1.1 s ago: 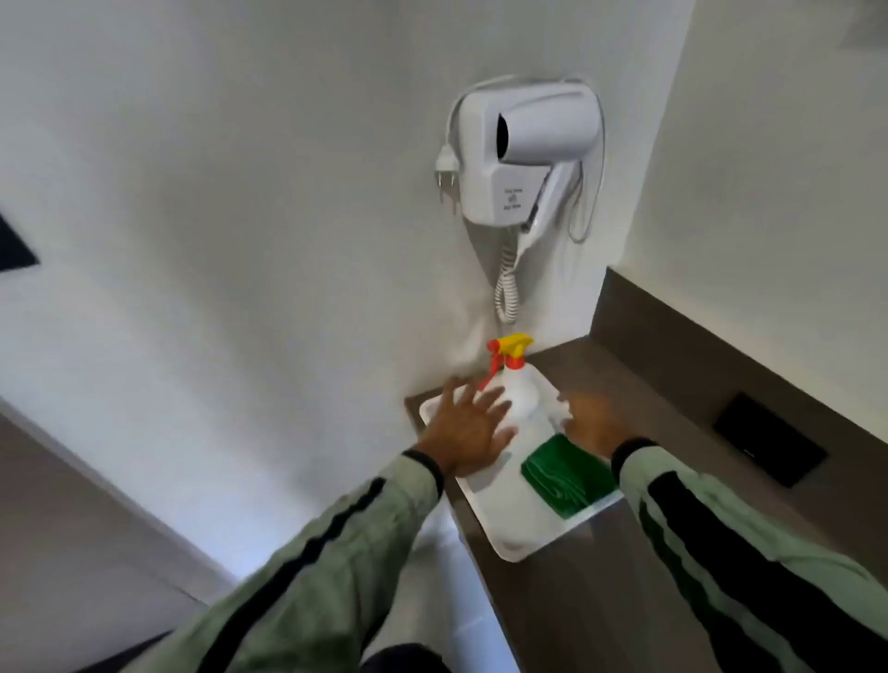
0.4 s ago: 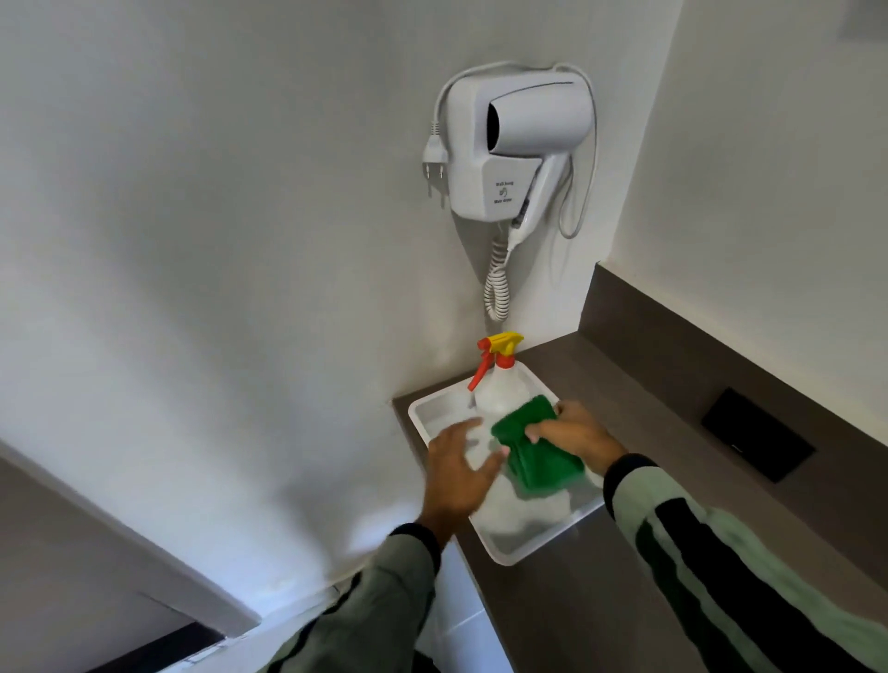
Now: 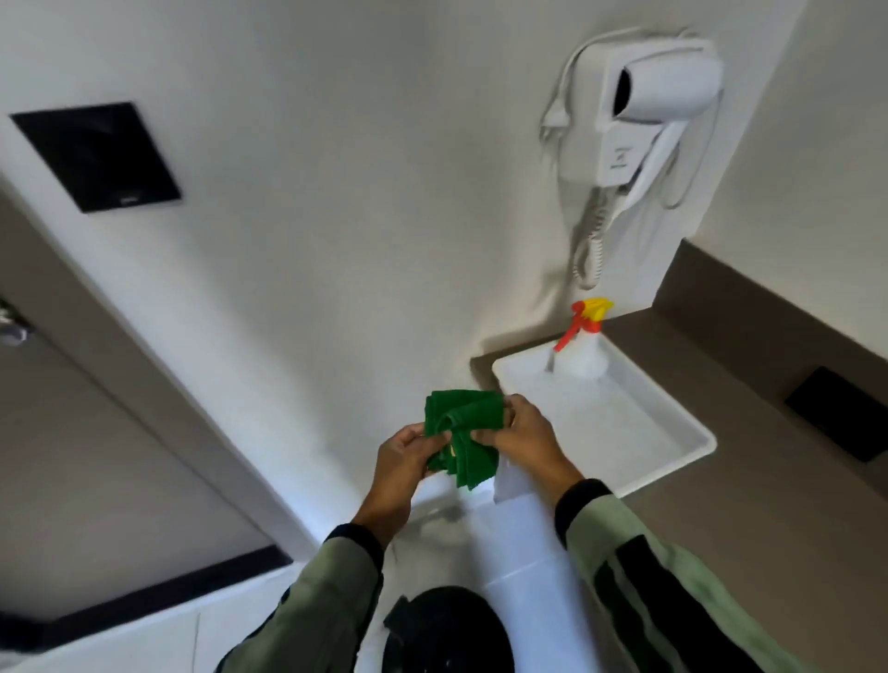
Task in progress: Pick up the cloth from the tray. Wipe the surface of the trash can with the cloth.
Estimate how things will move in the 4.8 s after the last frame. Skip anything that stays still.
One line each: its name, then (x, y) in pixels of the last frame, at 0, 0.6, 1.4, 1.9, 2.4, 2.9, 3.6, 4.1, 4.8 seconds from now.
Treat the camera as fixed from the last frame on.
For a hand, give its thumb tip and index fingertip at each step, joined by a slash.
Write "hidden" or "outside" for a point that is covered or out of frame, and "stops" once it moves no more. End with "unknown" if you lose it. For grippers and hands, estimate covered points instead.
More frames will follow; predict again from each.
green cloth: (463, 434) (515, 660) (533, 657) (434, 605) (453, 618) (458, 616) (424, 610) (433, 591) (426, 594)
black pedal trash can: (447, 634) (447, 634) (447, 634) (405, 599) (404, 598) (404, 591) (414, 580) (413, 574) (409, 562)
left hand: (449, 436)/(447, 432) (465, 590)/(482, 626) outside/(457, 622) outside/(386, 597) outside/(374, 595) (396, 650)/(369, 583) (413, 584)/(372, 559) (408, 613)/(374, 556) (412, 572)/(373, 540)
right hand: (471, 435)/(488, 407) (533, 629)/(517, 629) (532, 662)/(535, 643) (440, 617)/(430, 595) (461, 631)/(454, 605) (467, 630)/(462, 602) (425, 628)/(428, 594) (433, 603)/(435, 576) (424, 603)/(432, 574)

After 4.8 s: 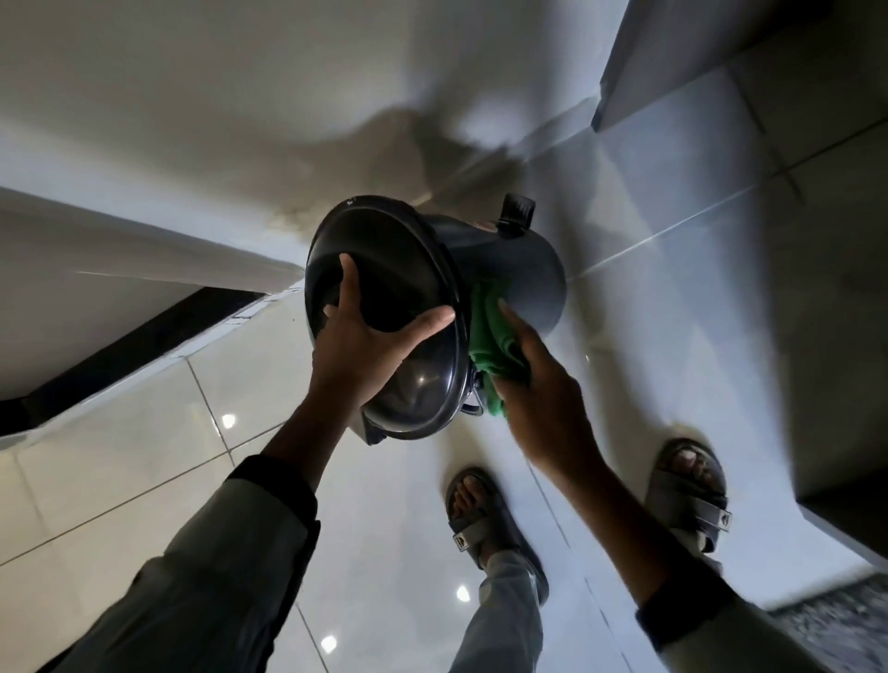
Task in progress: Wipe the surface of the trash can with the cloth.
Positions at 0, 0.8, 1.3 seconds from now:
green cloth: (493, 344) (554, 327) (811, 369)
black pedal trash can: (427, 308) (443, 296) (535, 307)
left hand: (450, 309)/(343, 249) (493, 275)/(374, 222) (657, 280)/(592, 270)
right hand: (491, 364)/(500, 300) (546, 345)/(555, 308) (805, 371)/(857, 355)

